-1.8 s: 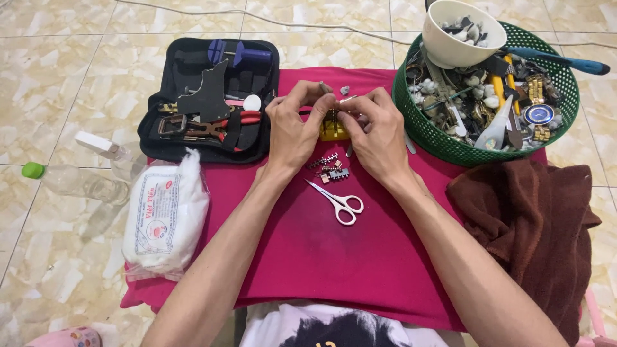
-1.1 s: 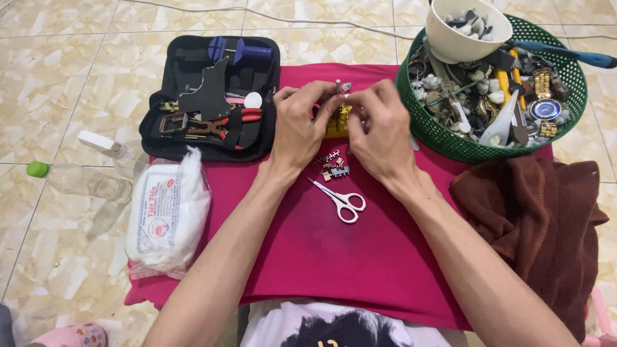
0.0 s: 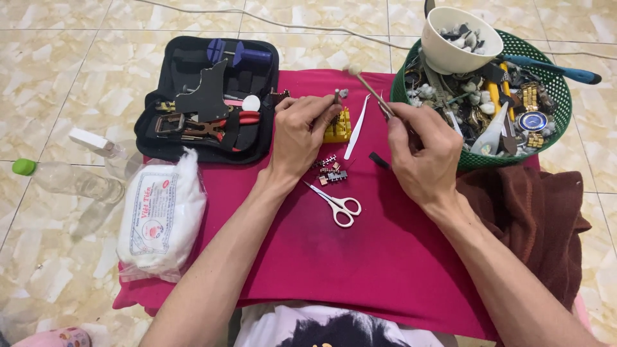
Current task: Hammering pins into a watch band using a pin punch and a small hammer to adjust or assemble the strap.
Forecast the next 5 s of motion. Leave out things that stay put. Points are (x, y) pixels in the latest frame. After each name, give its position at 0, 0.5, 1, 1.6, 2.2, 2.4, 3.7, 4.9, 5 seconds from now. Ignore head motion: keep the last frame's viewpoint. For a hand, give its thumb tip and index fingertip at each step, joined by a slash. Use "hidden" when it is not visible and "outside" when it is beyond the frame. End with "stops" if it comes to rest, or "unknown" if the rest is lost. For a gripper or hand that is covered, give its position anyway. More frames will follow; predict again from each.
small watchmaker's hammer: (380, 100) (381, 100) (386, 95) (377, 104) (379, 100) (376, 103) (343, 96) stops
metal pin punch: (336, 97) (337, 97) (337, 96) (339, 98) (337, 99) (338, 100) (316, 84) (322, 91) (320, 90)
dark metal watch band: (282, 95) (283, 96) (282, 95) (282, 96) (282, 96) (282, 96) (323, 108) (304, 114) (303, 114)
left hand: (339, 105)/(341, 102) (340, 106)/(342, 101) (339, 105)/(340, 99) (341, 106)/(342, 101) (341, 107)/(342, 104) (342, 107)/(342, 103) (327, 95)/(324, 85) (333, 99)/(331, 95) (336, 98)/(330, 95)
right hand: (393, 113)/(384, 103) (400, 116)/(390, 111) (405, 110)/(392, 107) (395, 116)/(388, 115) (397, 118)/(389, 114) (396, 120)/(388, 118) (336, 118)/(337, 114) (337, 112)/(336, 109) (336, 110)/(337, 107)

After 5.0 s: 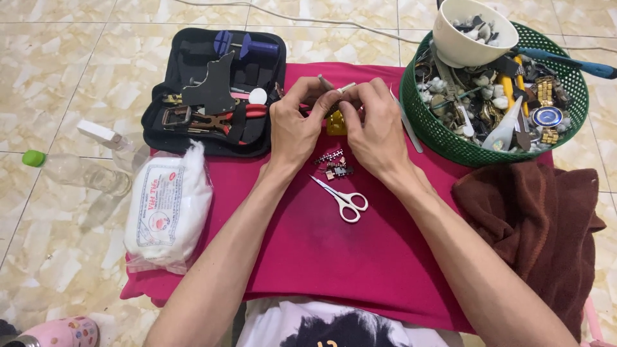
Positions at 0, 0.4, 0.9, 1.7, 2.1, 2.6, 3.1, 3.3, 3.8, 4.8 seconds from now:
metal pin punch: (326, 84) (317, 82) (316, 80) (314, 80) (319, 81) (311, 77) (327, 72) (332, 71) (337, 79) (324, 76)
dark metal watch band: (308, 108) (323, 108) (323, 108) (322, 108) (324, 109) (328, 107) (333, 105) (333, 105) (333, 107) (328, 108)
left hand: (342, 92)/(336, 89) (333, 88)/(327, 89) (332, 86)/(327, 88) (331, 88)/(323, 87) (334, 89)/(327, 88) (325, 81)/(323, 85) (338, 80)/(330, 84) (338, 79)/(332, 81) (339, 86)/(332, 87) (326, 84)/(326, 83)
right hand: (342, 105)/(342, 102) (351, 101)/(351, 98) (355, 154)/(331, 147) (346, 123)/(345, 110) (329, 115)/(334, 105) (344, 105)/(342, 100) (352, 104)/(348, 96) (350, 105)/(348, 97) (354, 109)/(351, 101) (342, 108)/(342, 101)

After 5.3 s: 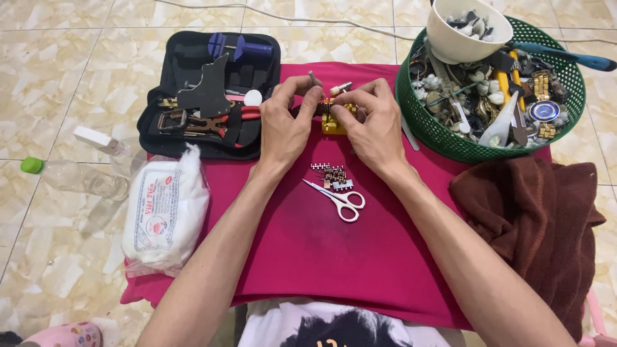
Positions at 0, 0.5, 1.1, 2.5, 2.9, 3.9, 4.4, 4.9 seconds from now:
metal pin punch: (313, 80) (319, 84) (313, 83) (314, 86) (314, 84) (318, 85) (320, 84) (326, 87)
dark metal watch band: (319, 110) (324, 110) (322, 110) (323, 109) (323, 108) (323, 109) (323, 109) (305, 111)
right hand: (336, 110)/(335, 103) (333, 110)/(331, 106) (334, 109)/(332, 106) (334, 109)/(332, 106) (333, 108)/(332, 105) (334, 109)/(333, 105) (334, 110)/(332, 106) (354, 101)/(342, 96)

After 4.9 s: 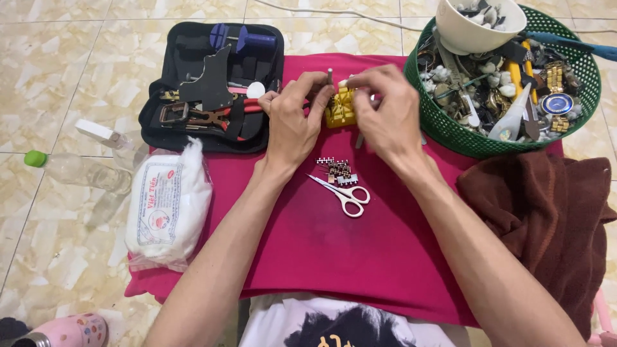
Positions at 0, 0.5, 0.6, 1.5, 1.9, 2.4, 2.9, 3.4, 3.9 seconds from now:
small watchmaker's hammer: (344, 83) (369, 87) (364, 96) (368, 88) (369, 88) (372, 86) (367, 92) (381, 84) (372, 89)
right hand: (359, 93)/(347, 87) (379, 98)/(379, 95) (374, 100)/(374, 100) (381, 101)/(373, 94) (381, 102)/(373, 95) (384, 99)/(376, 98) (377, 102)/(373, 103) (392, 97)/(383, 97) (382, 98)/(377, 101)

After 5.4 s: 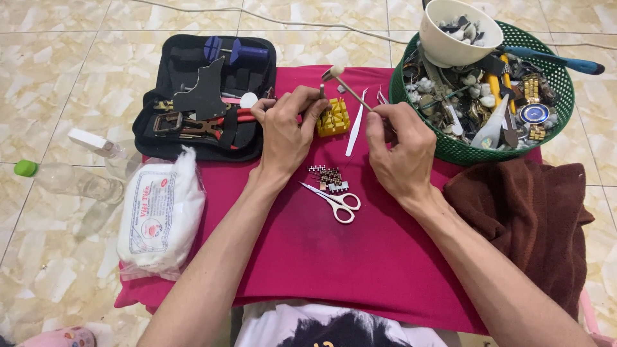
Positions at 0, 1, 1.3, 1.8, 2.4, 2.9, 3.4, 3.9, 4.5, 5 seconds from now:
small watchmaker's hammer: (362, 101) (364, 100) (362, 101) (363, 100) (362, 102) (358, 103) (364, 104) (367, 94) (341, 96) (341, 96)
metal pin punch: (322, 92) (322, 93) (322, 93) (322, 93) (322, 94) (322, 95) (320, 99) (318, 98) (284, 79) (282, 81)
dark metal watch band: (300, 118) (299, 118) (299, 120) (300, 118) (300, 118) (300, 118) (301, 119) (306, 118) (304, 102) (306, 102)
left hand: (329, 100)/(323, 101) (330, 101)/(324, 101) (330, 100)/(325, 102) (328, 100)/(324, 102) (330, 100)/(324, 103) (332, 103)/(321, 104) (332, 103)/(322, 106) (331, 104)/(323, 107) (303, 84)/(302, 96) (302, 85)/(302, 94)
right hand: (373, 110)/(370, 115) (375, 112)/(373, 117) (374, 111)/(372, 117) (375, 110)/(373, 117) (373, 112)/(371, 119) (369, 113)/(369, 120) (374, 113)/(375, 122) (379, 112)/(373, 104) (342, 114)/(342, 106) (320, 112)/(323, 110)

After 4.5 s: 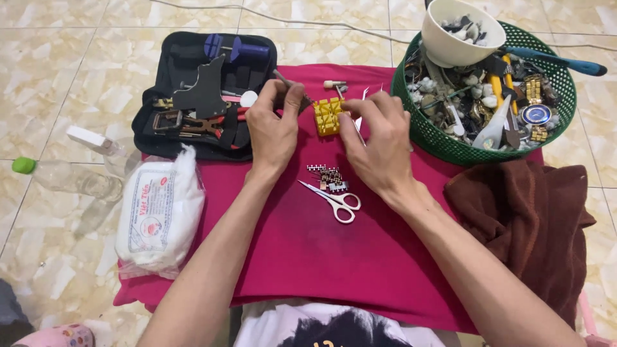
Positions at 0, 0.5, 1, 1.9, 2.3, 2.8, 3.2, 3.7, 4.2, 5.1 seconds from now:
metal pin punch: (283, 80) (282, 82) (295, 85) (311, 94) (299, 89) (302, 90) (306, 91) (321, 100) stops
dark metal watch band: (304, 103) (305, 104) (311, 108) (300, 117) (310, 118) (312, 117) (314, 118) (305, 120) stops
left hand: (302, 85)/(301, 97) (301, 86)/(301, 96) (312, 91)/(309, 99) (327, 102)/(321, 105) (319, 94)/(312, 102) (319, 94)/(310, 104) (322, 96)/(314, 105) (336, 110)/(329, 113) (332, 104)/(328, 110) (332, 103)/(322, 107)
right hand: (342, 115)/(341, 107) (320, 114)/(323, 111) (331, 158)/(333, 155) (331, 123)/(333, 119) (335, 123)/(337, 120) (335, 155)/(334, 144) (318, 165)/(318, 156) (327, 121)/(330, 114) (329, 122)/(329, 116) (331, 120)/(327, 111)

